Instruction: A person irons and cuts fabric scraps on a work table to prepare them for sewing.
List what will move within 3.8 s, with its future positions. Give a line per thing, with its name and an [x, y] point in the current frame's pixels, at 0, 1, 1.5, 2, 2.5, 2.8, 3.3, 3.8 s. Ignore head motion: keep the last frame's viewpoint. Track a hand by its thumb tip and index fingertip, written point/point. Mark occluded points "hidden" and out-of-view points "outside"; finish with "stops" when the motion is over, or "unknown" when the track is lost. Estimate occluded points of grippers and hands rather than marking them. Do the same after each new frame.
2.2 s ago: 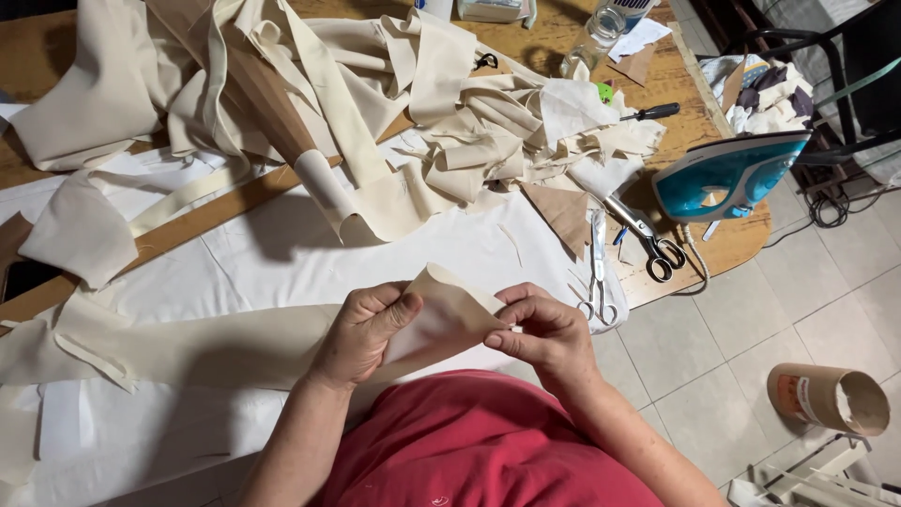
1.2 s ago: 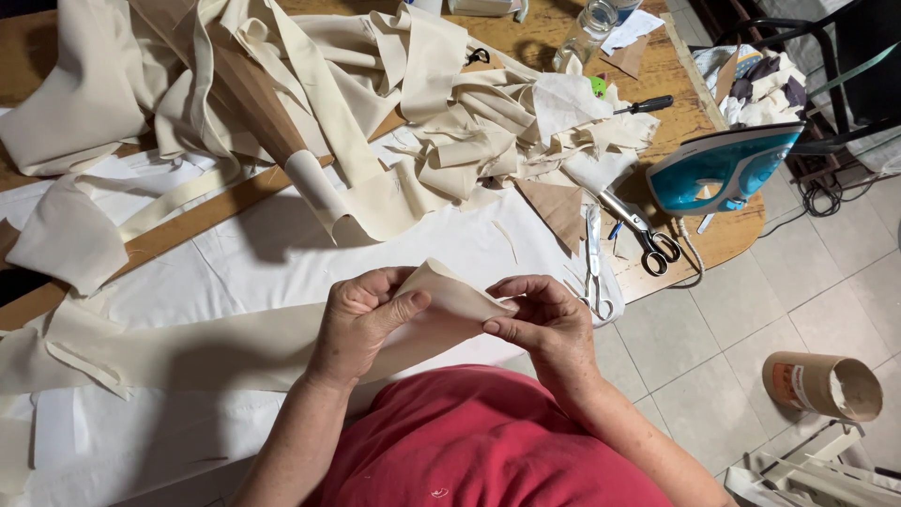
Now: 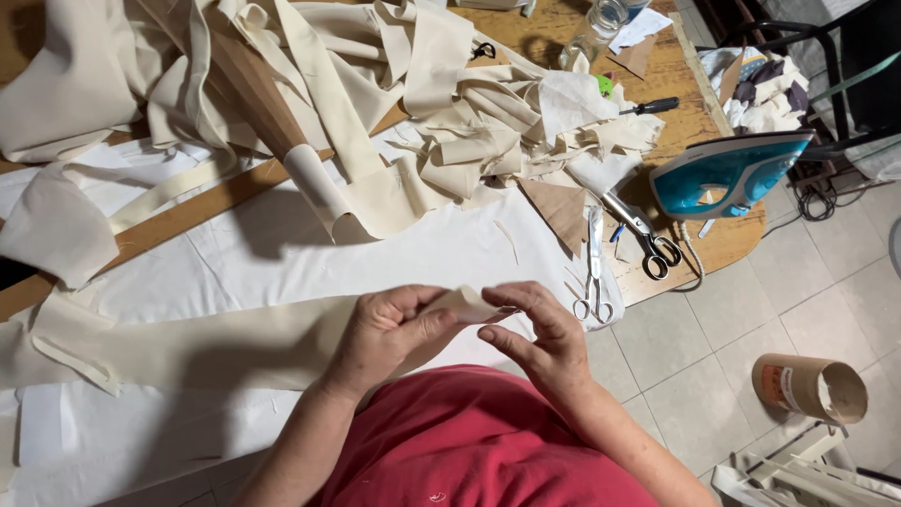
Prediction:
long beige fabric strip: [260, 346] [268, 361] [296, 352] [294, 342] stops
thin white interfacing piece: [574, 103] [574, 103] [574, 103] [574, 103] [610, 89] [518, 303] [517, 336] [481, 303]
left hand: [453, 311]/[460, 299] [389, 299]/[377, 290] [345, 304]/[335, 289] [406, 379]/[407, 336] [403, 374]/[390, 372] [466, 292]/[497, 319] [526, 301]/[520, 305] [485, 264]/[474, 265]
right hand: [478, 331]/[486, 293] [473, 289]/[488, 300] [515, 298]/[521, 283] [574, 136]/[584, 122] [619, 128]/[635, 115] [550, 298]/[556, 273] [544, 357]/[548, 346] [507, 331]/[509, 340]

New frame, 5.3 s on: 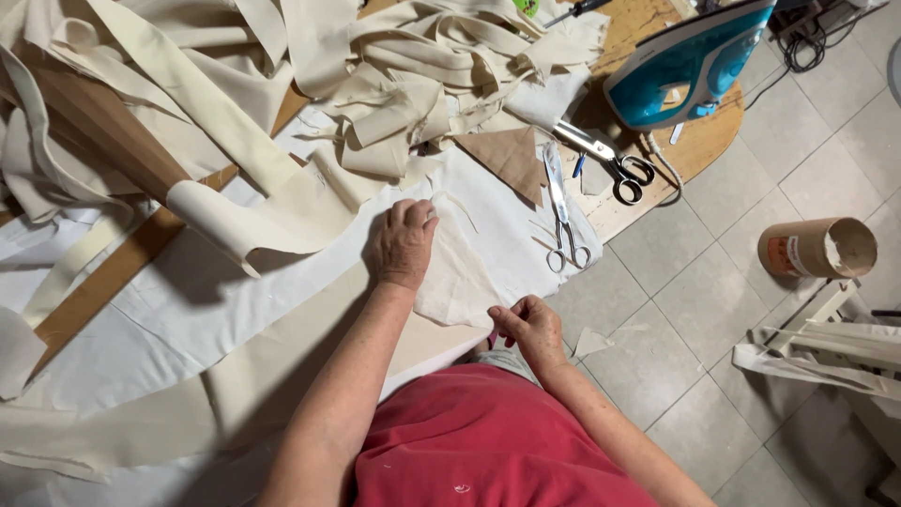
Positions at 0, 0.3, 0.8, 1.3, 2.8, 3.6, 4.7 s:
thin white interfacing piece: [450, 275] [455, 275] [459, 275] [464, 280] [418, 201] stops
left hand: [436, 220]/[426, 212] [441, 216]/[437, 219] [439, 264]/[434, 236] [274, 358]/[244, 333] [274, 453]/[249, 413] [405, 274]/[397, 255] [420, 249]/[409, 213]
right hand: [487, 308]/[506, 323] [493, 313]/[512, 326] [500, 317]/[514, 324] [451, 240]/[441, 223] [487, 340]/[476, 322] [484, 332]/[496, 320] [478, 322]/[471, 303]

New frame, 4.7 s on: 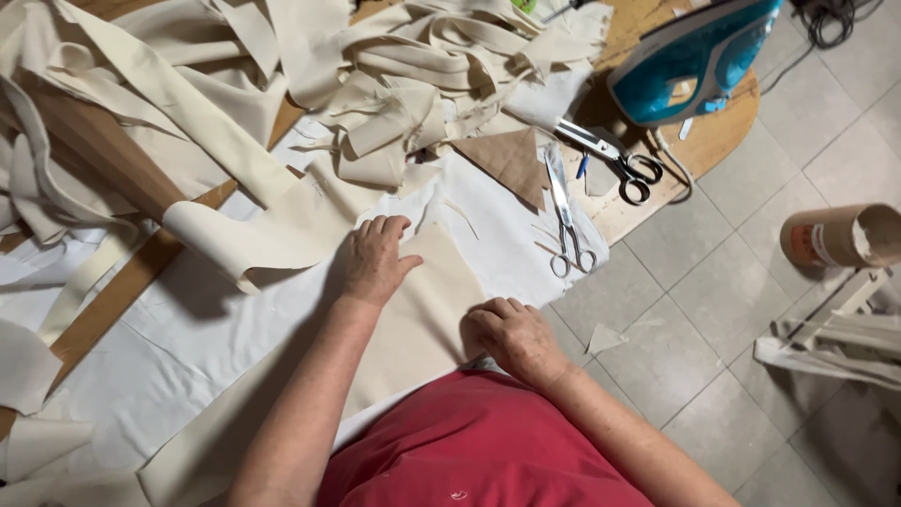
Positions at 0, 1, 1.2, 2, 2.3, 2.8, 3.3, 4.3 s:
long beige fabric strip: [260, 387] [275, 406] [271, 411] [272, 417] [262, 428] [266, 421] [267, 420] [321, 372]
silver scissors: [566, 221] [567, 216] [569, 222] [522, 194] [473, 201] [463, 204] [469, 203] [548, 276]
left hand: [419, 262]/[407, 227] [431, 215]/[426, 214] [438, 216]/[430, 209] [434, 218]/[426, 196] [429, 223]/[420, 200] [427, 216]/[419, 192] [428, 217]/[419, 190] [250, 332]/[241, 326]
right hand: [478, 337]/[471, 318] [573, 275]/[585, 242] [582, 283]/[585, 245] [571, 233]/[560, 191] [528, 232]/[502, 188] [513, 227]/[493, 194] [518, 225]/[508, 196] [554, 326]/[581, 309]

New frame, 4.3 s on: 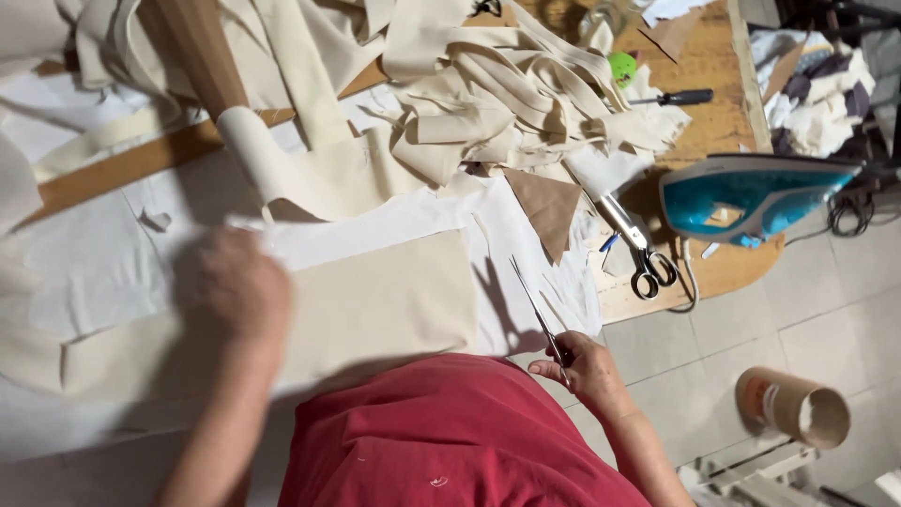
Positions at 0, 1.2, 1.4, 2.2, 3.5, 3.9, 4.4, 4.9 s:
long beige fabric strip: [296, 317] [232, 334] [229, 335] [221, 331] [342, 321] [327, 295] stops
silver scissors: [542, 321] [478, 318] [476, 315] [474, 309] [601, 439] [508, 446] [477, 402] [462, 396]
left hand: [248, 250]/[241, 240] [461, 279]/[462, 259] [458, 280]/[458, 259] [456, 273]/[460, 254] [464, 238]/[464, 234] [470, 331]/[480, 322] [462, 344]/[482, 331] [459, 341]/[472, 324]
right hand: [531, 369]/[560, 364] [449, 361]/[484, 323] [450, 354]/[482, 321] [452, 352]/[482, 328] [569, 432]/[567, 444] [486, 490]/[492, 478] [435, 443]/[470, 431] [409, 428]/[446, 442]

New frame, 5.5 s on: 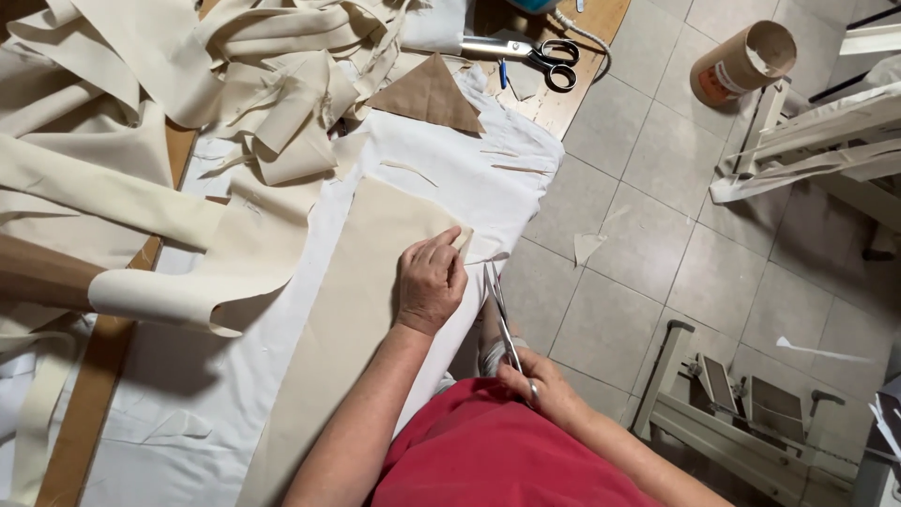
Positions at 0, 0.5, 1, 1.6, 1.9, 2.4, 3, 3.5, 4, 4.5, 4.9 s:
long beige fabric strip: [338, 338] [339, 328] [338, 327] [366, 351] [366, 351] [366, 351] [335, 384] [318, 433] stops
silver scissors: [503, 317] [487, 293] [534, 297] [610, 237] [557, 159] [516, 101] stops
teal steam iron: [535, 4] [535, 4] [535, 4] [535, 4] [535, 4] [535, 4] [535, 4] [535, 4] outside [588, 159] [444, 275]
left hand: [455, 256]/[456, 261] [459, 252]/[455, 257] [459, 253]/[455, 258] [459, 264]/[471, 253] [355, 338]/[328, 322] [305, 420]/[275, 423] [274, 437]/[264, 434] [337, 391]/[287, 392] [350, 330]/[291, 323] [421, 271]/[393, 228] [343, 228]/[327, 188]
right hand: [497, 369]/[505, 378] [460, 333]/[477, 344] [509, 314]/[512, 330] [589, 275]/[605, 260] [556, 196]/[574, 162] [558, 147]/[537, 124] [513, 244]/[491, 248] outside outside [604, 153]/[613, 137] [439, 275]/[465, 248]

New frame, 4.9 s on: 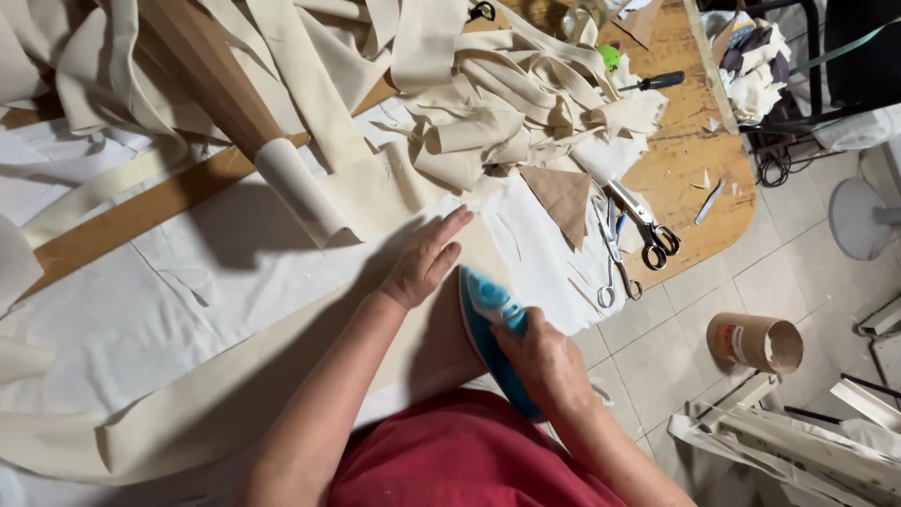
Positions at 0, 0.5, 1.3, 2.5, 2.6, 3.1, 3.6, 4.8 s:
teal steam iron: [503, 335] [490, 290] [485, 307] [483, 293] [481, 318] [481, 306] [485, 312] [486, 320]
left hand: [459, 245]/[466, 209] [444, 296]/[433, 253] [448, 304]/[429, 254] stops
right hand: [495, 331]/[524, 326] [487, 270]/[525, 273] [475, 281]/[518, 288] [479, 272]/[515, 277] [480, 300]/[512, 303] [484, 295]/[506, 294] [489, 312]/[505, 297] [482, 291]/[521, 303]

